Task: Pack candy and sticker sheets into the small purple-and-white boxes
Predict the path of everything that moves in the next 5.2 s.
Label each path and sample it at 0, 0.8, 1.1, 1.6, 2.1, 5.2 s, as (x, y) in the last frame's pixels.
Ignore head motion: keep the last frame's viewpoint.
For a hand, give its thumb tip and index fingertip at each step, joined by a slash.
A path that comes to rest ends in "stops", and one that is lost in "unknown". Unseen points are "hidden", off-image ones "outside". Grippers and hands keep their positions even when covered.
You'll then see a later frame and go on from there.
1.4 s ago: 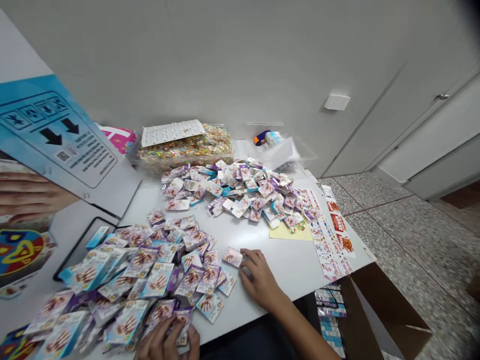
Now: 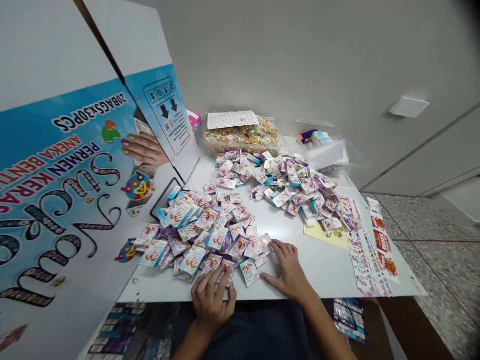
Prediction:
left hand: (229, 280)/(231, 270) (236, 283)/(228, 275) (237, 285)/(229, 278) (223, 292)/(198, 292) (212, 275)/(164, 253) (207, 269)/(182, 254)
right hand: (263, 272)/(268, 243) (253, 276)/(269, 242) (280, 270)/(293, 247) (272, 274)/(285, 252) (272, 273)/(284, 253) (205, 202)/(202, 189)

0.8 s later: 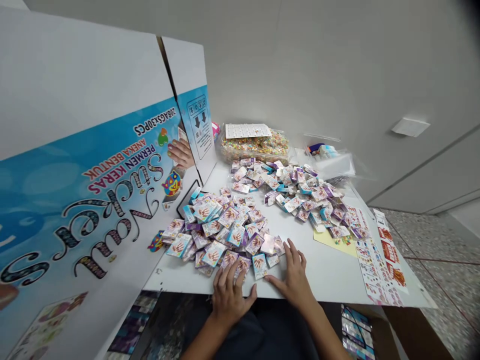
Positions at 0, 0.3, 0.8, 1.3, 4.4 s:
left hand: (252, 279)/(246, 270) (253, 281)/(247, 272) (240, 286)/(223, 279) (230, 269)/(192, 243) (223, 266)/(205, 246)
right hand: (266, 274)/(283, 242) (292, 270)/(304, 249) (284, 273)/(297, 254) (285, 272)/(295, 255) (228, 201)/(226, 189)

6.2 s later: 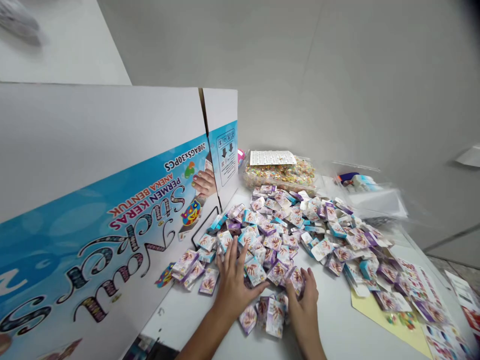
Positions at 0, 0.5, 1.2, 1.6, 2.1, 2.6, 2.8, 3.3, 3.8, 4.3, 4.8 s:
pile of small purple, blue and white boxes: (251, 255) (252, 252) (251, 244) (243, 247) (247, 247) (240, 246) (241, 244) (246, 239) stops
left hand: (264, 278)/(247, 244) (255, 271)/(242, 241) (255, 202)/(251, 191) (219, 262)/(217, 252) (242, 308)/(229, 271) (247, 298)/(245, 272) (256, 307)/(246, 274) (256, 301)/(247, 266) (256, 292)/(255, 277) (252, 282)/(241, 263) (252, 282)/(253, 271)
right hand: (290, 278)/(299, 269) (273, 308)/(296, 276) (266, 283)/(286, 260) (275, 260)/(293, 248) (293, 256)/(304, 257) (294, 211)/(279, 204) (299, 206)/(279, 205) (263, 303)/(277, 263) (268, 290)/(269, 264) (275, 266)/(274, 257) (287, 233)/(277, 235)

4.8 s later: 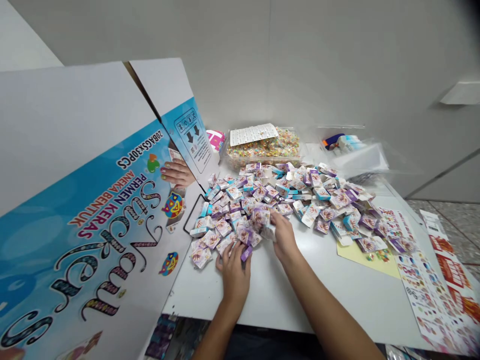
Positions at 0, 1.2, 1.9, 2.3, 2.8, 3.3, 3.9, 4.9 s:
pile of small purple, blue and white boxes: (237, 218) (240, 208) (242, 209) (244, 209) (239, 198) (244, 200) (240, 204) (240, 204)
left hand: (247, 254)/(247, 245) (240, 230)/(234, 222) (245, 244)/(247, 229) (243, 238)/(246, 232) (240, 200)/(236, 192) (236, 177)/(233, 167) (218, 252)/(207, 239) (223, 236)/(215, 225)
right hand: (271, 206)/(263, 210) (257, 242)/(266, 216) (269, 222)/(273, 213) (268, 220)/(273, 212) (251, 187)/(253, 183) (246, 162)/(248, 156) (259, 239)/(259, 231) (253, 239)/(257, 228)

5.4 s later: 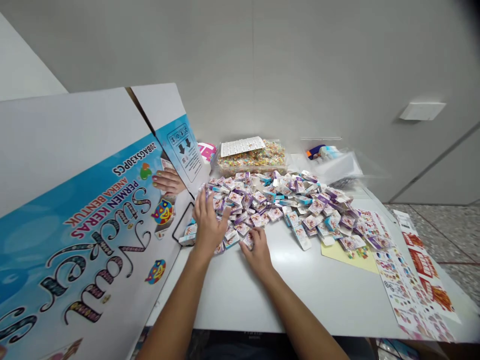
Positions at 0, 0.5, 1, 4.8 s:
left hand: (228, 208)/(215, 192) (244, 272)/(243, 262) (245, 271)/(244, 261) unknown
right hand: (242, 242)/(246, 231) (244, 226)/(248, 226) (257, 229)/(254, 231) unknown

